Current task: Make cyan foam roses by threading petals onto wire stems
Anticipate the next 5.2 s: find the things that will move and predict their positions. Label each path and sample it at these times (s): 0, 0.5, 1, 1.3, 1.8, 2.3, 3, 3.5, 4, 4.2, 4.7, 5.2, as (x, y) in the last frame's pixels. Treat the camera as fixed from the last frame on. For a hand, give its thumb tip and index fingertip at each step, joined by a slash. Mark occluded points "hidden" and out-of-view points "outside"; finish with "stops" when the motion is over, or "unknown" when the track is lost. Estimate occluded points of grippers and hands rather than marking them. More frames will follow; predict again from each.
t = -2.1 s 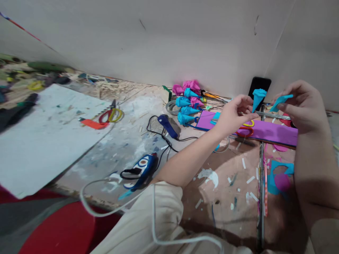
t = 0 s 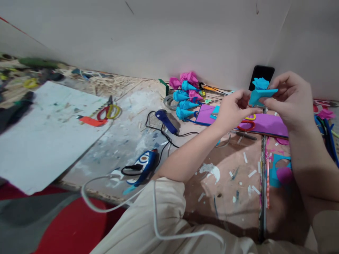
cyan foam rose on wire stem: (260, 86) (261, 87) (261, 88) (261, 88) (261, 88) (263, 89) (255, 83) (236, 109) (240, 104) stops
cyan foam petal: (263, 95) (264, 95) (265, 96) (265, 96) (266, 96) (267, 97) (258, 97) (246, 119) (244, 112) (245, 110) stops
left hand: (270, 112)/(252, 103) (271, 116)/(254, 104) (270, 114)/(254, 105) (269, 112)/(254, 105) (265, 106)/(255, 108) (257, 109)/(258, 107) (259, 106)/(257, 105) (253, 108)/(255, 87) (252, 115)/(248, 93) (252, 111)/(249, 95) (249, 109)/(251, 99) (256, 109)/(253, 103)
right hand: (253, 101)/(273, 92) (256, 101)/(271, 92) (257, 102)/(274, 91) (256, 99)/(272, 89) (257, 101)/(274, 90) (262, 96)/(275, 90) (250, 117)/(258, 96) (259, 110)/(260, 112) (267, 102)/(261, 108) (265, 102)/(259, 107) (257, 109)/(249, 109) (258, 106)/(247, 107)

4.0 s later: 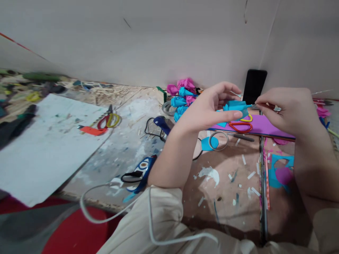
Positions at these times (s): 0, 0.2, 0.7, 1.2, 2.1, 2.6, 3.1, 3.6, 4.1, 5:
cyan foam rose on wire stem: (234, 107) (233, 107) (233, 107) (232, 108) (233, 105) (232, 105) (232, 104) (232, 105) (235, 99) (235, 117)
left hand: (244, 118)/(240, 96) (245, 113)/(241, 99) (242, 112)/(244, 102) (248, 112)/(245, 106) (244, 110)/(239, 108) (245, 110)/(242, 95) (234, 106)/(241, 100) (238, 106)/(241, 101) (243, 103)/(239, 90) (228, 110)/(230, 107)
right hand: (260, 104)/(254, 110) (258, 104)/(252, 109) (250, 111)/(243, 111) (251, 108)/(241, 110) (257, 108)/(243, 112) (253, 109)/(237, 110) (252, 109)/(237, 110) (251, 107)/(239, 108) (255, 104)/(242, 105) (252, 115)/(247, 121)

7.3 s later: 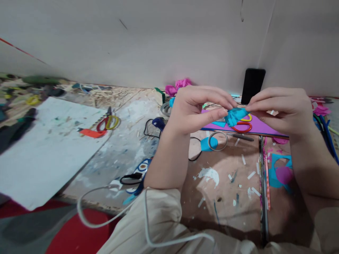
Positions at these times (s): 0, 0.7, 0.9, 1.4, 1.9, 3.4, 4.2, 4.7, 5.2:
cyan foam rose on wire stem: (235, 116) (238, 95) (238, 95) (237, 110) (236, 108) (229, 104) (232, 98) (236, 98) (235, 98)
cyan foam petal: (239, 114) (240, 106) (240, 107) (237, 114) (238, 115) hidden hidden hidden hidden
left hand: (228, 116)/(230, 113) (237, 121)/(242, 79) (240, 112)/(243, 68) (240, 112)/(244, 104) (239, 110)/(244, 109) (236, 102)/(235, 97) (239, 104)/(237, 86) (236, 106)/(236, 95) (236, 102)/(235, 91)
right hand: (249, 112)/(242, 117) (252, 101)/(248, 99) (251, 104)/(247, 101) (245, 112)/(244, 110) (246, 112)/(243, 111) (249, 108)/(239, 114) (249, 104)/(239, 102) (244, 102)/(239, 103) (246, 103)/(242, 104)

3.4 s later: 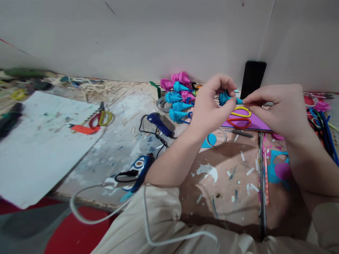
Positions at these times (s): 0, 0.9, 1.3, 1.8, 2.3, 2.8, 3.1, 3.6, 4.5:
cyan foam rose on wire stem: (228, 99) (232, 92) (236, 92) (235, 93) (238, 93) (238, 93) (238, 93) (240, 94) (244, 91)
left hand: (236, 96)/(235, 91) (239, 99)/(237, 79) (236, 100)/(236, 89) (235, 96)/(235, 85) (237, 98)/(238, 84) (236, 99)/(237, 84) (237, 101)/(240, 84) (234, 100)/(237, 87) (240, 105)/(236, 78)
right hand: (249, 103)/(239, 109) (249, 98)/(239, 97) (245, 96)/(239, 98) (246, 98)/(243, 99) (241, 97)/(238, 98) (241, 97)/(237, 97) (241, 95)/(239, 99) (239, 96)/(242, 107) (245, 84)/(254, 106)

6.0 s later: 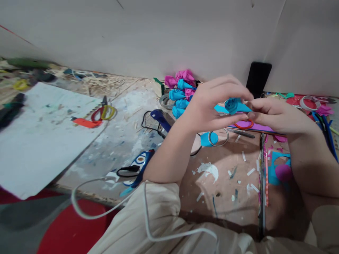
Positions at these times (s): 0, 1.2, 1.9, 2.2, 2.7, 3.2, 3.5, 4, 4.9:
cyan foam rose on wire stem: (235, 107) (236, 104) (236, 101) (240, 97) (243, 91) (241, 84) (240, 83) (239, 81) (257, 111)
left hand: (247, 117)/(250, 100) (251, 117)/(248, 92) (246, 106)/(243, 97) (241, 105)/(240, 86) (244, 104)/(238, 80) (237, 93)/(230, 83) (235, 85)/(228, 83) (227, 86)/(223, 88) (246, 115)/(241, 105)
right hand: (240, 117)/(249, 123) (248, 107)/(252, 117) (250, 106)/(247, 113) (252, 103)/(246, 107) (253, 100)/(250, 106) (242, 102)/(244, 109) (241, 102)/(241, 108) (235, 102)/(239, 108) (245, 108)/(237, 117)

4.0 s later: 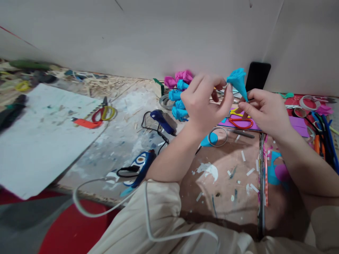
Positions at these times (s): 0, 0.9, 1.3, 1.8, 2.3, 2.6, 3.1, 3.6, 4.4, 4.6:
cyan foam rose on wire stem: (238, 81) (255, 111) (266, 125) (265, 125) (263, 126) (263, 125) (264, 124) (266, 118) (279, 102) (285, 94)
left hand: (226, 86)/(222, 88) (244, 115)/(238, 105) (253, 124)/(257, 120) (253, 131)/(257, 123) (253, 131)/(257, 123) (251, 123)/(257, 119) (246, 123)/(257, 118) (260, 139)/(269, 103) (268, 143)/(267, 103) (263, 124)/(261, 96)
right hand: (234, 102)/(238, 108) (243, 108)/(236, 117) (243, 113)/(236, 110) (241, 114)/(233, 110) (242, 116)/(233, 109) (243, 113)/(233, 109) (241, 116)/(236, 111) (240, 114)/(238, 115) unknown

